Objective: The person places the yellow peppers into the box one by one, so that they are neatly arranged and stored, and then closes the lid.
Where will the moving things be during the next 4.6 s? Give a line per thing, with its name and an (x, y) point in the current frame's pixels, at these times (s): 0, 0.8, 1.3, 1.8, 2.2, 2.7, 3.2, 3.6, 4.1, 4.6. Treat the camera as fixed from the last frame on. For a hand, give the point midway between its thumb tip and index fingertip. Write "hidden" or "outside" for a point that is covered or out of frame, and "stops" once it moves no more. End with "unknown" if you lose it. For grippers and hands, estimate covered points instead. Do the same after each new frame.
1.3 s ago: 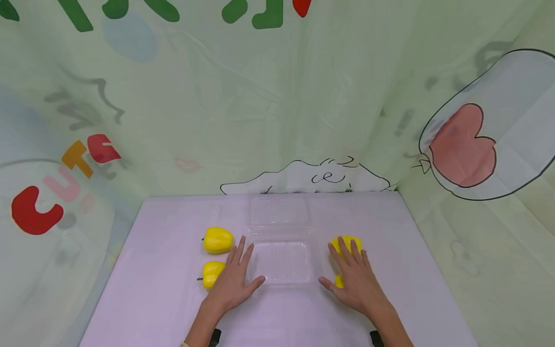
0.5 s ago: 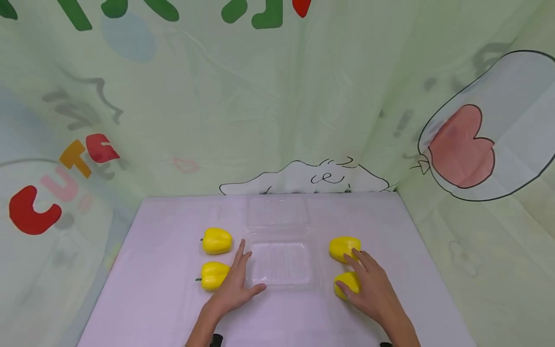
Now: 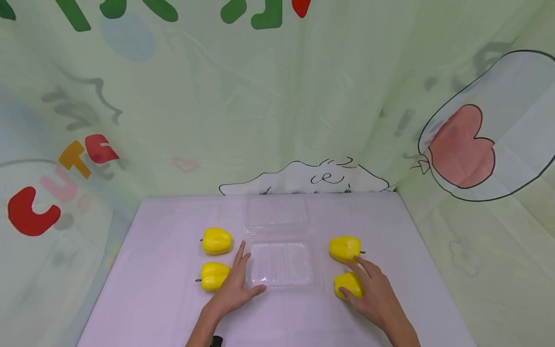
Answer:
yellow bell pepper: (349, 285) (350, 286) (349, 286) (349, 285) (349, 286) (348, 280) (344, 276) (335, 272) (326, 270) (314, 264)
right hand: (355, 275) (359, 279) (359, 282) (357, 283) (358, 283) (357, 277) (354, 272) (343, 268) (334, 266) (322, 262)

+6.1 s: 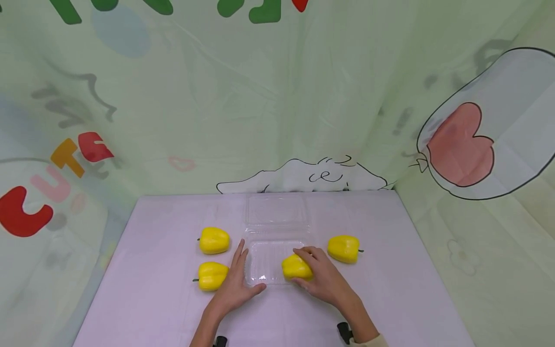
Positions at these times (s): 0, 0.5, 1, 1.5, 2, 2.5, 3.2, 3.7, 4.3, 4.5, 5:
right hand: (306, 265) (305, 265) (304, 266) (304, 266) (304, 265) (313, 258) (349, 246) (356, 248) stops

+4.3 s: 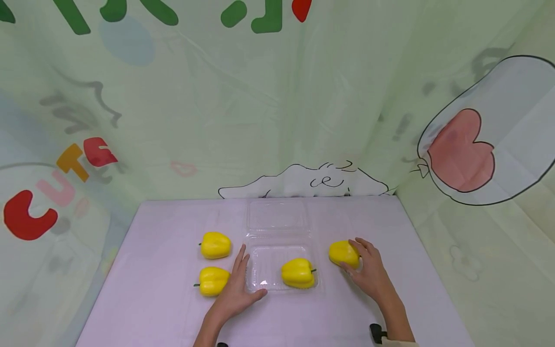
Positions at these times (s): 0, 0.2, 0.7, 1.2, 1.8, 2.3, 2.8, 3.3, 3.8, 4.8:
yellow bell pepper: (344, 254) (344, 253) (344, 254) (345, 254) (345, 254) (344, 254) (343, 251) (339, 246) (326, 243) (307, 242)
right hand: (359, 253) (359, 252) (360, 251) (360, 252) (360, 251) (360, 251) (358, 248) (353, 245) (341, 242) (321, 242)

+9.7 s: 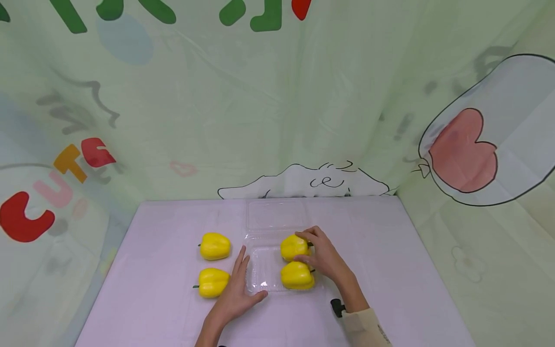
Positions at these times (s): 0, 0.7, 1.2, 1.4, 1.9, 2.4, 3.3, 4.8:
right hand: (307, 245) (306, 245) (306, 244) (307, 244) (307, 244) (306, 243) (313, 246) (314, 276)

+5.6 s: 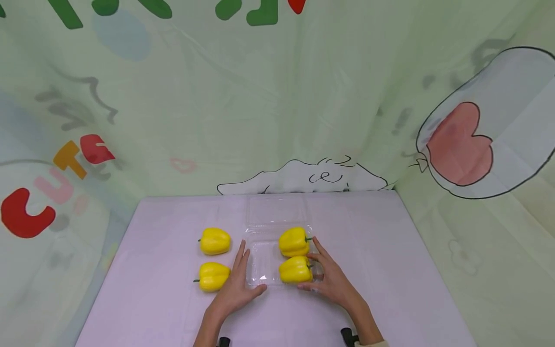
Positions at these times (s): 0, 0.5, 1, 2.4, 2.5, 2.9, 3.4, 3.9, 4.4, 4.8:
yellow bell pepper: (213, 277) (213, 277) (213, 277) (215, 277) (214, 277) (215, 277) (216, 274) (224, 271) (241, 272) (256, 272)
left hand: (271, 266) (264, 260) (230, 265) (225, 270) (225, 270) (225, 270) (226, 267) (232, 265) (249, 266) (264, 267)

